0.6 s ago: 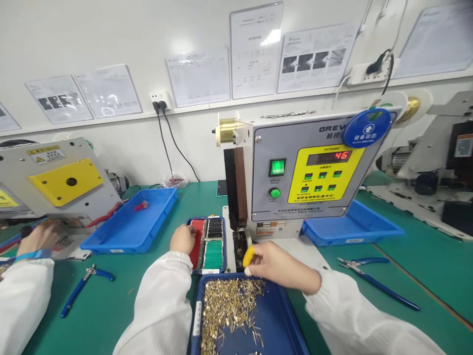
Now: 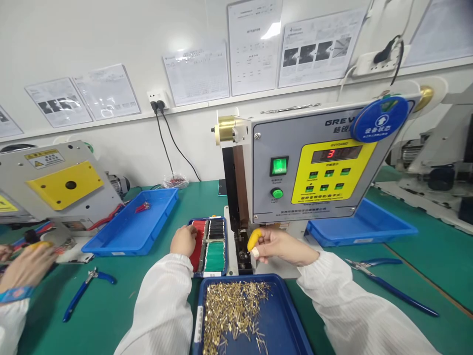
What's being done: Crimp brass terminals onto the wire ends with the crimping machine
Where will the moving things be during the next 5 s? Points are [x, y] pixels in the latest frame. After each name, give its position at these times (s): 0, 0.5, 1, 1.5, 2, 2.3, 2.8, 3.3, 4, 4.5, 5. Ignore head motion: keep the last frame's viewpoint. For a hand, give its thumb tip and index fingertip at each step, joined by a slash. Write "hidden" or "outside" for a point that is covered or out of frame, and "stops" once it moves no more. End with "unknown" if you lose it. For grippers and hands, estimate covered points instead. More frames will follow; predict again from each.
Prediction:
small brass terminal: [250, 251] [244, 241] [243, 234] stops
bunch of short colored wires: hidden hidden [208, 225] [209, 228] [208, 227] [209, 229] [209, 228] [209, 225] [209, 222] [224, 227] [227, 230]
left hand: [193, 233]/[196, 235] [192, 231]/[195, 236] [212, 237]/[215, 242] [213, 240]/[215, 245] [213, 241]/[216, 244] [215, 247]/[217, 249] [215, 241]/[217, 244] [213, 238]/[216, 240] [212, 230]/[216, 233] [223, 232]/[229, 231] [223, 232]/[229, 232]
right hand: [251, 254]/[251, 250] [246, 240]/[247, 243] [245, 233]/[249, 239] stops

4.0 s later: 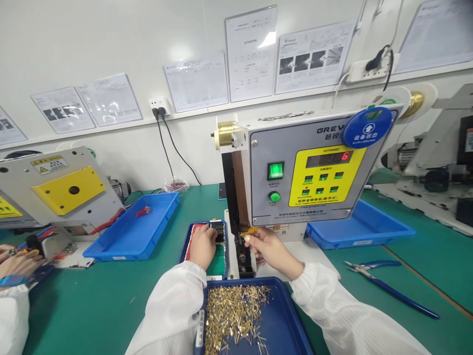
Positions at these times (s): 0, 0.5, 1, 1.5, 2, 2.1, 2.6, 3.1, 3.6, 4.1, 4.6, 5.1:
bunch of short colored wires: [210, 226] [225, 231] [228, 233] [229, 234] stops
left hand: [213, 233]/[217, 236] [224, 235]/[230, 235] stops

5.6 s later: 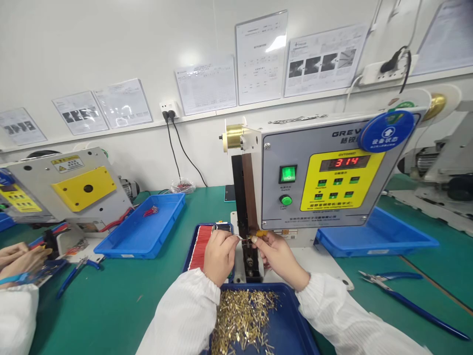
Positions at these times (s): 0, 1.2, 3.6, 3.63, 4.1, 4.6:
bunch of short colored wires: [240, 238] [241, 237] hidden hidden hidden [273, 259]

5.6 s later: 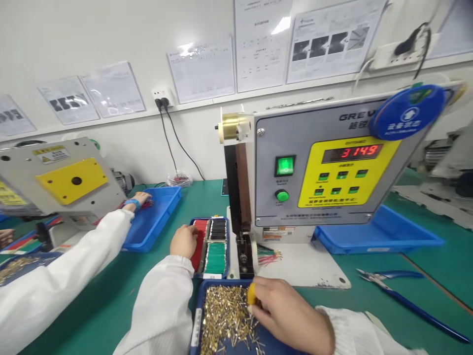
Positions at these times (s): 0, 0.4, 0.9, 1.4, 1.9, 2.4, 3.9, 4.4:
small brass terminal: hidden hidden hidden hidden hidden hidden [241, 258] [243, 235]
bunch of short colored wires: hidden hidden hidden hidden hidden [209, 226] [210, 224] [231, 232]
left hand: [195, 235]/[198, 234] [193, 236]/[197, 236] [195, 232]/[197, 235] [195, 233]/[198, 234] [195, 232]/[197, 237] [212, 236]/[216, 240] [214, 229]/[219, 233] [226, 235]/[231, 234]
right hand: [255, 304]/[259, 311] [253, 297]/[255, 303] [284, 251]/[278, 250] [281, 248]/[277, 250] [267, 304]/[272, 305] [259, 306]/[263, 312] [244, 260]/[244, 255] [246, 235]/[249, 242]

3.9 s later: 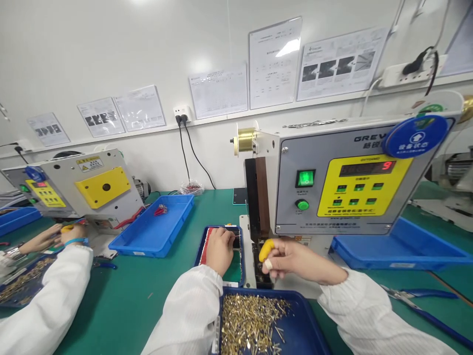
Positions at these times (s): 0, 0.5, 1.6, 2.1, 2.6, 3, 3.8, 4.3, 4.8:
small brass terminal: [262, 263] [261, 241] stops
bunch of short colored wires: [226, 231] [249, 239] stops
left hand: [231, 235]/[235, 239] [244, 240]/[249, 240] [244, 241]/[250, 242] stops
right hand: [265, 265]/[264, 261] [265, 241]/[267, 249] [266, 241]/[268, 250] [265, 241]/[268, 249] [265, 240]/[268, 246] [265, 240]/[268, 245] [265, 240]/[267, 247] stops

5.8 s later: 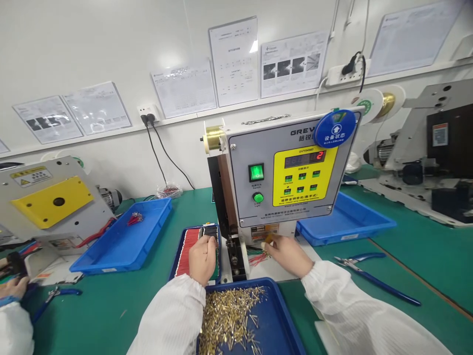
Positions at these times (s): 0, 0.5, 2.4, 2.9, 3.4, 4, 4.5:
right hand: [265, 242]/[267, 246] [262, 244]/[266, 248] [247, 297]/[248, 303] [252, 291]/[246, 301] [247, 288]/[249, 298] [247, 277]/[250, 284] [252, 269]/[257, 281]

